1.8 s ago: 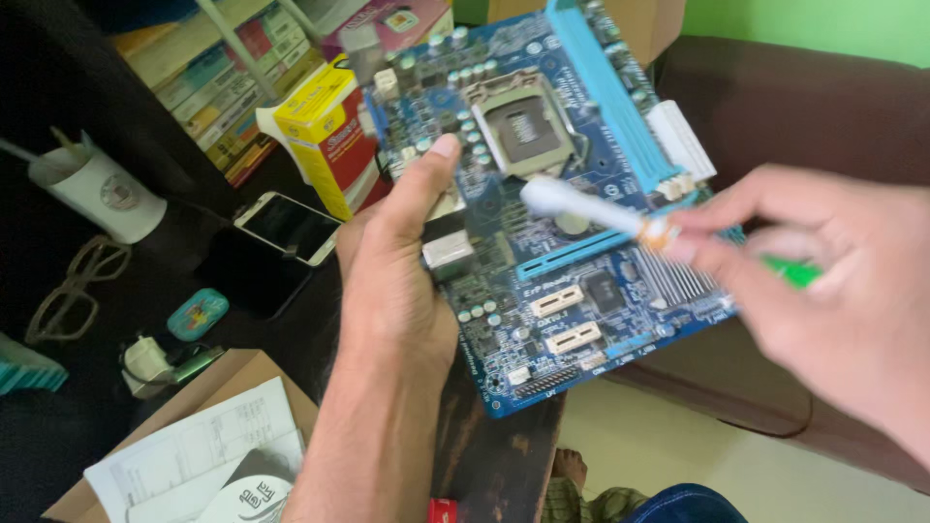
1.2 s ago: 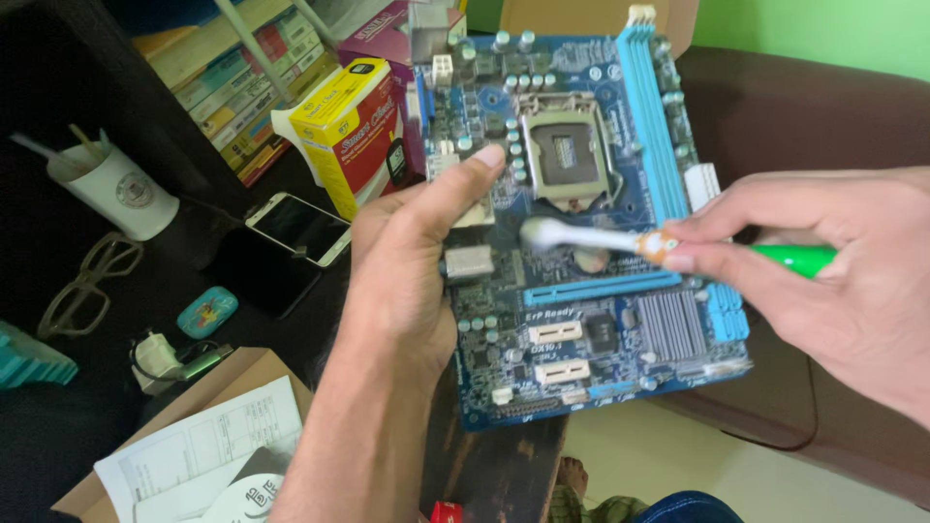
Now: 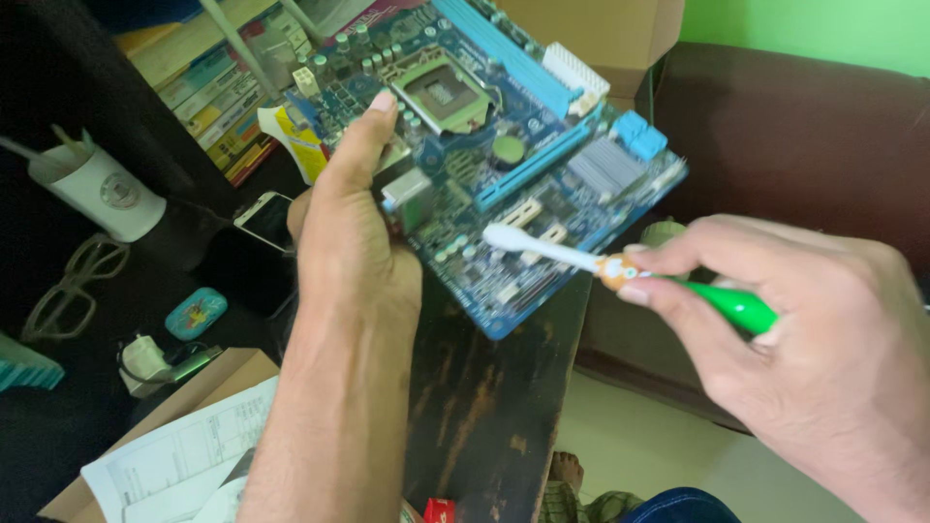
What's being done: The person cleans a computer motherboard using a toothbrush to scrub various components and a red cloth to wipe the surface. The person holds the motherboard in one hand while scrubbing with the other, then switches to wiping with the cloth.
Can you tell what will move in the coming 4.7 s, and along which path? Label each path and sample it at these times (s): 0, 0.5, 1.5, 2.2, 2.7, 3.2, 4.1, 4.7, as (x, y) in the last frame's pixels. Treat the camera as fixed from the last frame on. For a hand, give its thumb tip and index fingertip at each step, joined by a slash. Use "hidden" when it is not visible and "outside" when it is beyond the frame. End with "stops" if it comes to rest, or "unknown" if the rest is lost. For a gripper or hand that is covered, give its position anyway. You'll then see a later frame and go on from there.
blue computer motherboard: (477, 153) (495, 151) (513, 161) (542, 181) (566, 190) (519, 167) (532, 136) (567, 165)
white and green toothbrush with orange figure: (620, 270) (695, 230) (735, 222) (695, 254) (694, 237) (635, 260) (701, 140) (745, 188)
left hand: (379, 104)/(388, 109) (380, 90)/(385, 87) (399, 96)/(401, 98) (447, 91)/(443, 84) (460, 89)/(469, 84) (418, 100)/(409, 98) (451, 76)/(456, 74) (478, 86)/(499, 107)
right hand: (630, 285)/(634, 274) (708, 242)/(707, 226) (743, 234)/(737, 223) (734, 257)/(718, 247) (709, 235)/(705, 226) (659, 272)/(660, 268) (722, 144)/(727, 152) (771, 196)/(771, 182)

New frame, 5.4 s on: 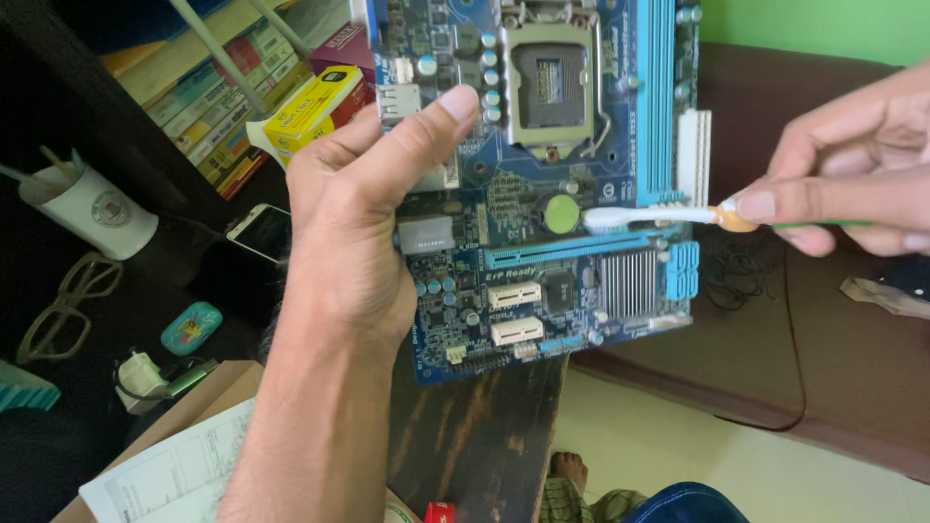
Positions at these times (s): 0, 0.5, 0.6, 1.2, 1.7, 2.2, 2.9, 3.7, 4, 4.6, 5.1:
blue computer motherboard: (541, 189) (534, 174) (526, 171) (537, 174) (530, 186) (544, 182) (550, 182) (577, 166) (572, 168) (561, 165) (563, 165)
white and green toothbrush with orange figure: (737, 215) (757, 203) (733, 222) (721, 248) (712, 275) (664, 284) (644, 278) (670, 271) (758, 248) (789, 234) (790, 220)
left hand: (456, 112)/(470, 98) (467, 102)/(466, 80) (456, 98)/(454, 77) (473, 107)/(466, 80) (472, 144)/(464, 118) (493, 135)/(487, 115) (504, 130)/(498, 111) (530, 97)/(522, 79) (515, 94)/(506, 79) (508, 88)/(500, 68) (500, 86)/(495, 70)
right hand: (750, 203)/(761, 203) (769, 213)/(790, 221) (756, 233)/(770, 239) (751, 259)/(755, 266) (736, 289)/(736, 293) (688, 293)/(681, 283) (673, 286)/(663, 288) (700, 278)/(695, 272) (777, 259)/(784, 258) (785, 238)/(790, 237) (774, 254)/(764, 249)

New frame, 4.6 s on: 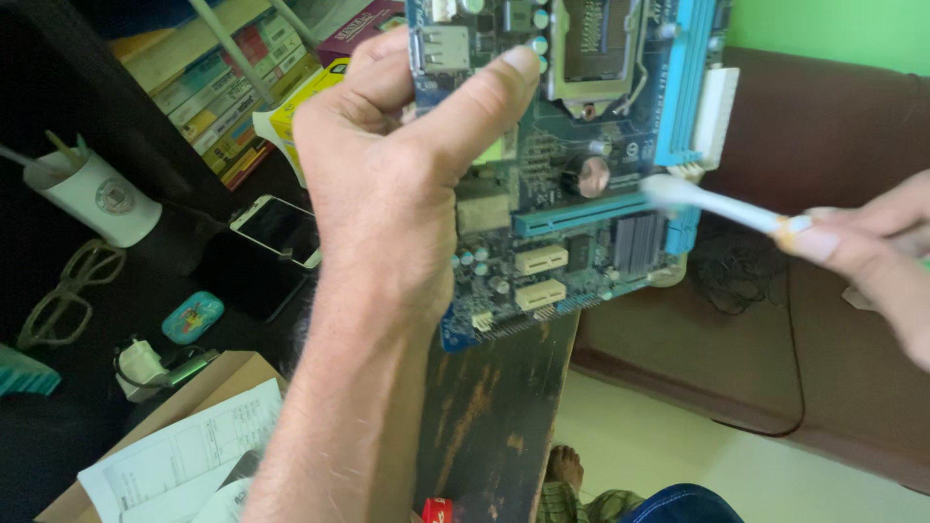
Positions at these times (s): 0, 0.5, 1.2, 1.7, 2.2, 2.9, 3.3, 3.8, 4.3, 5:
blue computer motherboard: (570, 157) (572, 156) (572, 160) (562, 158) (556, 158) (565, 158) (588, 157) (547, 176) (552, 221) (550, 228)
white and green toothbrush with orange figure: (796, 234) (798, 219) (787, 231) (771, 231) (695, 275) (726, 267) (736, 273) (793, 245) (803, 215) (748, 296)
left hand: (517, 76)/(509, 56) (510, 73)/(505, 57) (511, 73)/(502, 58) (505, 84)/(493, 67) (485, 90)/(481, 74) (493, 88)/(489, 61) (484, 85)/(493, 65) (467, 87)/(486, 78) (531, 158)/(532, 141) (522, 166)/(524, 159)
right hand: (792, 238)/(797, 237) (781, 254)/(771, 249) (781, 226)/(799, 238) (770, 234)/(782, 245) (707, 286)/(702, 266) (720, 269)/(711, 261) (768, 282)/(756, 270) (804, 257)/(790, 233) (817, 237)/(808, 223) (781, 305)/(762, 293)

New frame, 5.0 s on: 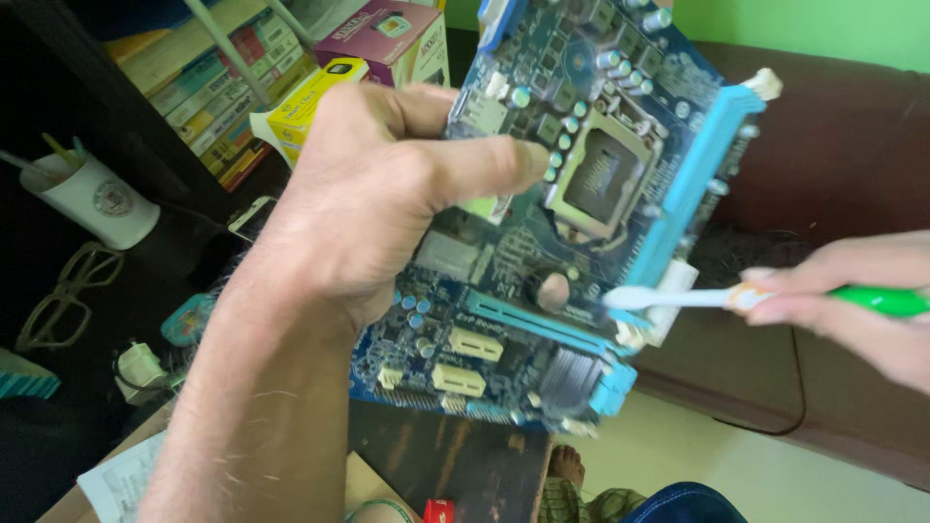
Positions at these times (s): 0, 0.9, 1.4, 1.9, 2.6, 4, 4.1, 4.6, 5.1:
blue computer motherboard: (552, 232) (549, 232) (557, 254) (538, 262) (533, 272) (587, 275) (588, 275) (591, 263) (622, 262)
white and green toothbrush with orange figure: (750, 299) (756, 295) (841, 222) (809, 221) (763, 262) (759, 240) (805, 221) (817, 207) (812, 193)
left hand: (524, 169)/(526, 162) (502, 159)/(520, 157) (526, 188)/(536, 183) (537, 225)/(527, 205) (536, 254)/(521, 229) (556, 240)/(557, 222) (550, 242)/(552, 225) (524, 217)/(531, 196) (499, 244)/(519, 237)
right hand: (782, 309)/(764, 296) (791, 298)/(780, 291) (852, 248)/(837, 250) (810, 238)/(814, 230) (771, 274)/(765, 273) (782, 275)/(798, 253) (819, 257)/(831, 233) (851, 234)/(828, 208) (848, 220)/(835, 198)

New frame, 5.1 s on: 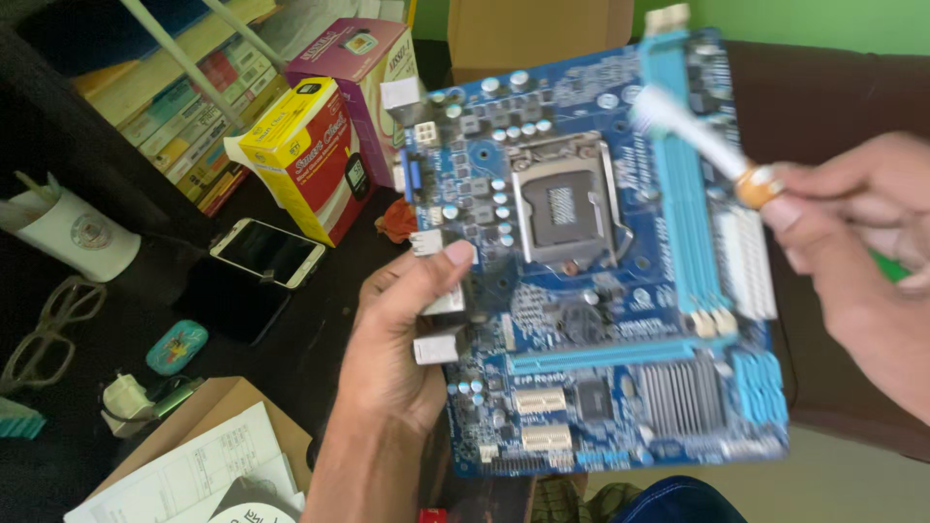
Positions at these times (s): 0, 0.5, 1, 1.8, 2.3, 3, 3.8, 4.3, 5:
blue computer motherboard: (578, 264) (549, 254) (539, 256) (537, 266) (536, 233) (531, 219) (519, 213) (525, 231) (516, 244)
white and green toothbrush with orange figure: (760, 186) (762, 198) (742, 235) (759, 264) (696, 253) (684, 197) (650, 175) (674, 190) (709, 269)
left hand: (458, 255)/(480, 246) (427, 223)/(456, 218) (427, 218)/(457, 214) (423, 222)/(451, 221) (421, 189)/(446, 187) (437, 181)/(463, 175) (422, 184)/(438, 173) (424, 192)/(440, 181) (462, 192)/(467, 172)
right hand: (794, 210)/(781, 190) (802, 220)/(787, 217) (788, 246)/(776, 253) (805, 258)/(783, 251) (748, 265)/(728, 250) (709, 233)/(712, 223) (664, 199)/(663, 192) (693, 200)/(692, 189) (753, 271)/(747, 270)

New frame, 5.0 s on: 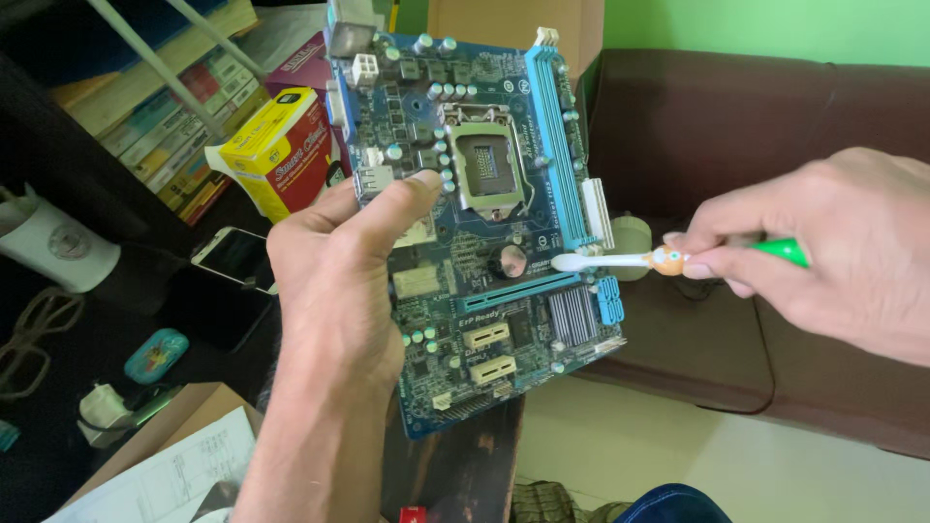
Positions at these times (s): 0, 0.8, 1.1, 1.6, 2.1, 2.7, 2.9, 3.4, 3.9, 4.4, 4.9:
blue computer motherboard: (480, 232) (456, 219) (499, 239) (470, 218) (464, 210) (453, 209) (460, 208) (493, 217) (506, 198) (524, 210) (549, 217)
white and green toothbrush with orange figure: (668, 260) (633, 294) (697, 276) (662, 269) (677, 251) (646, 262) (626, 290) (663, 300) (640, 274) (676, 259) (663, 263)
left hand: (427, 184)/(434, 167) (412, 154)/(420, 142) (455, 172)/(457, 163) (429, 151)/(433, 140) (401, 160)/(411, 153) (382, 176)/(384, 156) (386, 179)/(388, 157) (436, 185)/(438, 168) (449, 156)/(449, 135) (483, 162)/(485, 147) (510, 180)/(510, 170)
right hand: (707, 260)/(702, 260) (662, 310)/(660, 300) (727, 272)/(708, 270) (705, 272)/(687, 269) (714, 263)/(694, 259) (667, 274)/(658, 258) (648, 301)/(646, 291) (698, 301)/(683, 302) (679, 290)/(659, 267) (710, 267)/(686, 258) (708, 277)/(684, 259)

